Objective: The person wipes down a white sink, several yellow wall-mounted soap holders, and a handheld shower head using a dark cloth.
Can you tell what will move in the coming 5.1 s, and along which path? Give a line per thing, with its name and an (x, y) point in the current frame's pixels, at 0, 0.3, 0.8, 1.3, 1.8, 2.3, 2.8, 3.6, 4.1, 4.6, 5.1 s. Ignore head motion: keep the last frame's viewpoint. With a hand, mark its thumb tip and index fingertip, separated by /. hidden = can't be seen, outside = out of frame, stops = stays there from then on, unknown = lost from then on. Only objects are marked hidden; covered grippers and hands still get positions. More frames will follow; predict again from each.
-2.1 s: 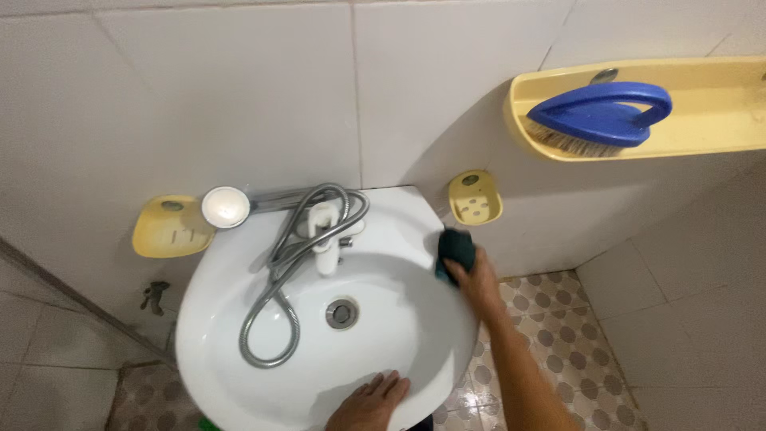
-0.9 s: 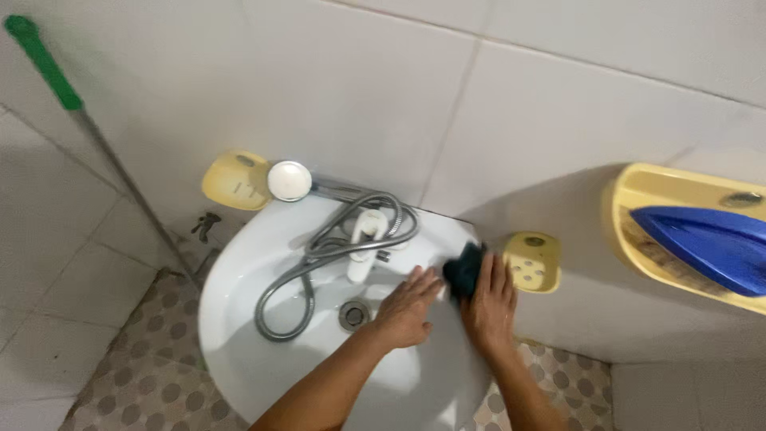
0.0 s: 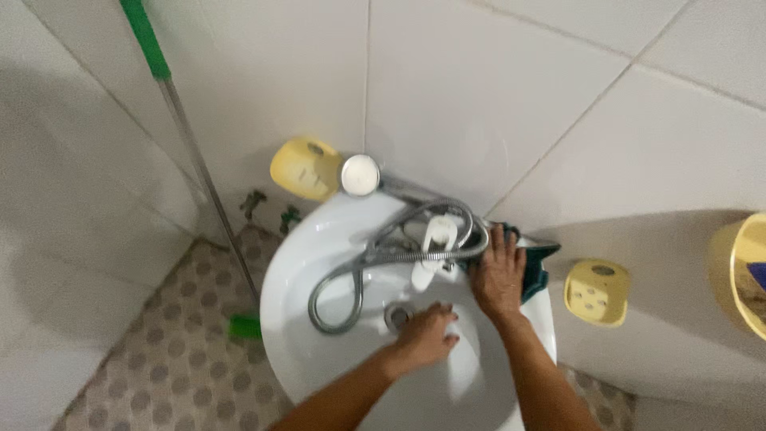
dark green cloth: (530, 266) (506, 298) (533, 294) (619, 293) (587, 316) (586, 296) (585, 287) (584, 324) (615, 315) (562, 280) (584, 288)
left hand: (456, 341)/(455, 320) (460, 338)/(458, 319) (523, 333)/(522, 325) (548, 261)/(545, 289) (545, 255)/(549, 286) (556, 252)/(567, 281) (561, 249)/(560, 273) (553, 257)/(583, 275) (549, 259)/(580, 275) (539, 257)/(560, 274) (557, 255)/(569, 278)
right hand: (474, 262)/(487, 230) (471, 309)/(478, 270) (533, 311)/(552, 297) (599, 304)/(649, 292) (559, 324)/(566, 314) (566, 312)/(580, 295) (584, 302)/(591, 281) (614, 305)/(615, 302) (636, 303)/(646, 304) (554, 300)/(552, 289) (570, 299)/(584, 301)

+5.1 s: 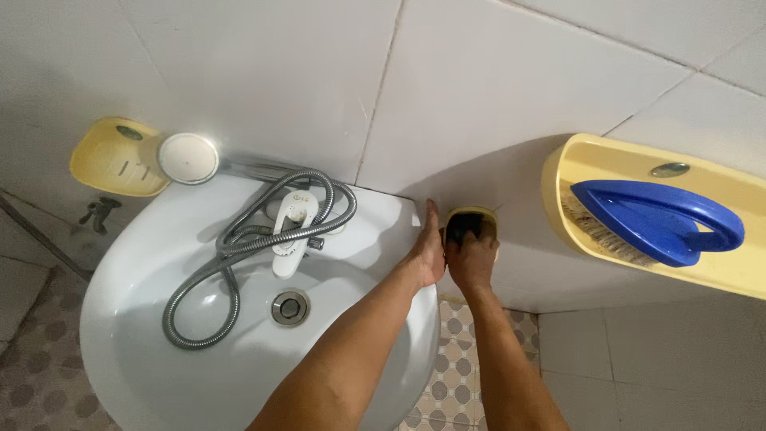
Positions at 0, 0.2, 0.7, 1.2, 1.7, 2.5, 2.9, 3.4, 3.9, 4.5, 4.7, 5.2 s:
dark green cloth: (463, 227) (450, 236) (469, 240) (451, 256) (461, 224) (458, 287) (452, 278) (472, 282) (485, 294) (484, 229) (463, 257) (463, 246)
left hand: (428, 200)/(449, 221) (422, 202)/(431, 216) (426, 210)/(432, 224) (424, 207)/(445, 224) (429, 199)/(456, 216) (428, 205)/(452, 214) (434, 209)/(461, 221) (430, 213)/(457, 225) (431, 211)/(449, 222) stops
right hand: (453, 241)/(465, 240) (451, 249)/(449, 233) (477, 257)/(468, 233) (456, 266)/(461, 270) (451, 239)/(456, 241) (486, 266)/(468, 263) (496, 241)/(472, 227) (502, 268)/(483, 251) (509, 278)/(488, 278) (464, 245)/(483, 244) (456, 250)/(470, 250) (464, 261)/(460, 245)

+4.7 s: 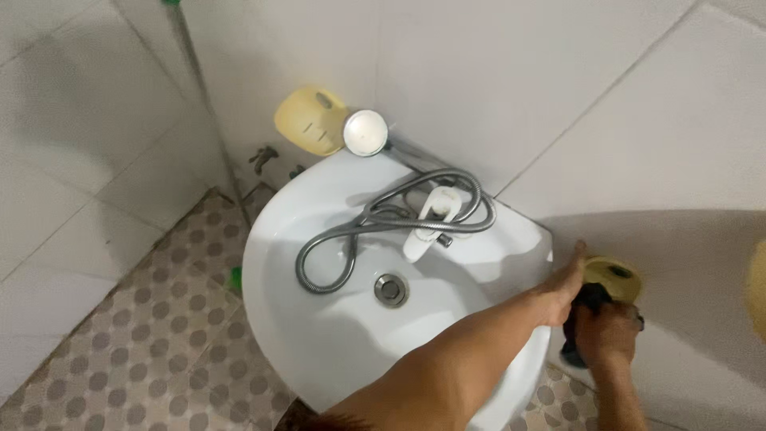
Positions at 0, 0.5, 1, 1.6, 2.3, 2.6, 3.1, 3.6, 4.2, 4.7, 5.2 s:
dark green cloth: (586, 311) (591, 300) (619, 283) (613, 282) (543, 258) (520, 275) (524, 242) (527, 237) (516, 306) (347, 260) (382, 223)
chrome shower head with hose: (366, 133) (366, 133) (366, 133) (366, 133) (366, 133) (366, 133) (366, 133) (366, 133) (366, 133) (366, 133) (404, 160)
left hand: (582, 241)/(581, 265) (561, 241)/(585, 263) (573, 242)/(595, 261) (574, 235)/(581, 256) (538, 262)/(523, 230) (479, 284)/(474, 246) (474, 285)/(473, 254) (476, 288)/(479, 254) (510, 345)/(515, 324) (352, 255)/(334, 199) (364, 235)/(387, 204)
right hand: (581, 301)/(597, 307) (587, 317)/(587, 298) (608, 293)/(626, 288) (619, 290)/(664, 265) (569, 242)/(583, 228) (490, 305)/(506, 264) (492, 270)/(511, 236) (495, 261)/(515, 228) (515, 331)/(521, 314) (375, 241)/(376, 207) (432, 189)/(442, 176)

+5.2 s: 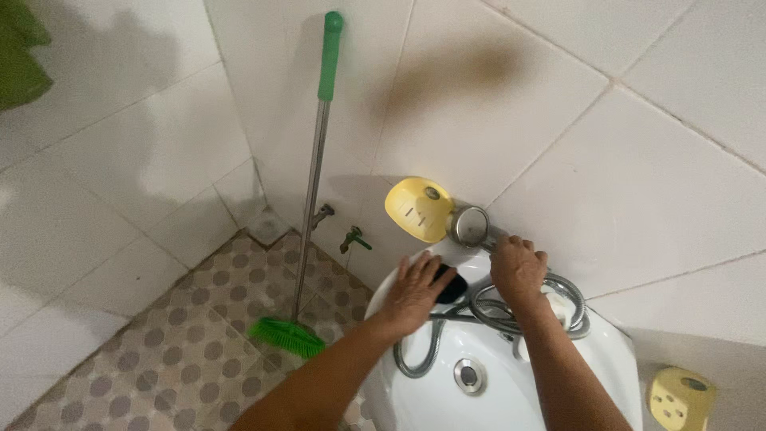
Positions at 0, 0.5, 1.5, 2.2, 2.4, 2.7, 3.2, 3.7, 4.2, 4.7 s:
dark green cloth: (446, 284) (436, 286) (434, 268) (486, 219) (452, 201) (394, 186) (416, 203) (425, 193) (433, 218) (399, 182)
chrome shower head with hose: (472, 226) (472, 232) (417, 367) (430, 344) stops
left hand: (427, 292)/(455, 266) (416, 288)/(437, 272) (415, 266)/(439, 248) (474, 239)/(474, 208) (429, 209)/(414, 188) (371, 182)/(402, 192) (373, 185)/(403, 191) (377, 186)/(403, 190) (390, 196)/(404, 190) (366, 190)/(389, 201)
right hand: (494, 258)/(504, 246) (494, 252)/(497, 229) (448, 366)/(448, 358) (494, 217)/(481, 219) (459, 183)/(475, 166) (397, 206)/(394, 180) (421, 205)/(422, 194) (439, 183)/(431, 167) (449, 234)/(445, 227) (393, 204)/(392, 177)

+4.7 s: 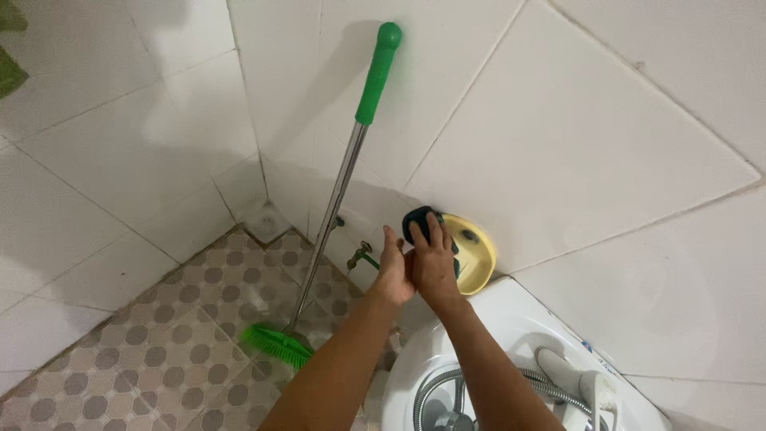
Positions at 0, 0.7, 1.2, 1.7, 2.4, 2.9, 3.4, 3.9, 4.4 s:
dark green cloth: (424, 227) (449, 237) (470, 278) (456, 253) (426, 241) (452, 305) (459, 291) (465, 233) (458, 246)
left hand: (381, 230)/(403, 239) (426, 223)/(457, 229) (429, 224)/(455, 232) (429, 228)/(454, 246) (417, 236)/(421, 238) (437, 283)/(453, 291) (456, 270)/(470, 280) (461, 231)/(462, 225) (450, 237)/(444, 219)
right hand: (414, 251)/(416, 221) (468, 242)/(457, 222) (485, 301)/(483, 290) (467, 276)/(463, 260) (475, 270)/(483, 241) (474, 278)/(492, 248) (474, 279)/(499, 249) (482, 279)/(497, 244) (476, 274)/(490, 242)

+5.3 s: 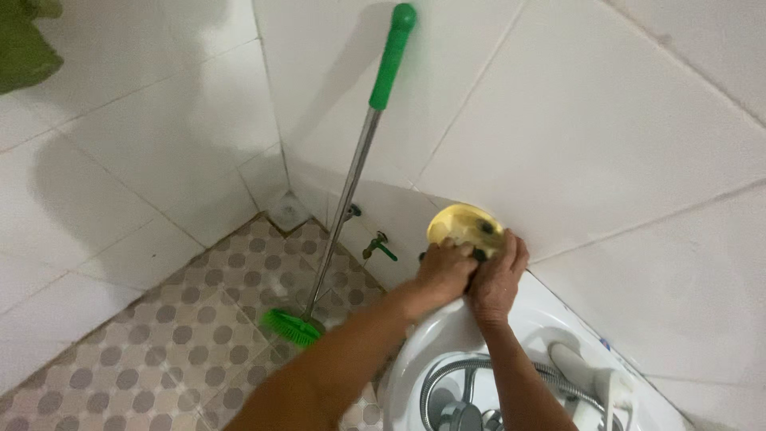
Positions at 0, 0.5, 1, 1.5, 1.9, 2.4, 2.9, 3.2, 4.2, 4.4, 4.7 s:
dark green cloth: (472, 261) (515, 296) (484, 281) (497, 265) (529, 287) (529, 302) (601, 395) (636, 400) (588, 321) (615, 376) (566, 407)
left hand: (468, 274)/(471, 270) (503, 257)/(514, 256) (472, 280)/(466, 282) (469, 292)/(459, 288) (466, 291)/(458, 288) (498, 326)/(498, 307) (557, 371)/(553, 360) (532, 380)/(542, 351) (523, 419)/(529, 413) (524, 364)/(524, 355) (536, 379)/(540, 377)
right hand: (483, 257)/(508, 231) (529, 280)/(549, 266) (468, 301)/(489, 273) (497, 274)/(509, 255) (530, 300)/(549, 280) (532, 296)/(517, 282) (611, 397)/(603, 379) (643, 412)/(652, 386) (597, 326)/(586, 319) (613, 388)/(615, 375) (552, 419)/(562, 409)

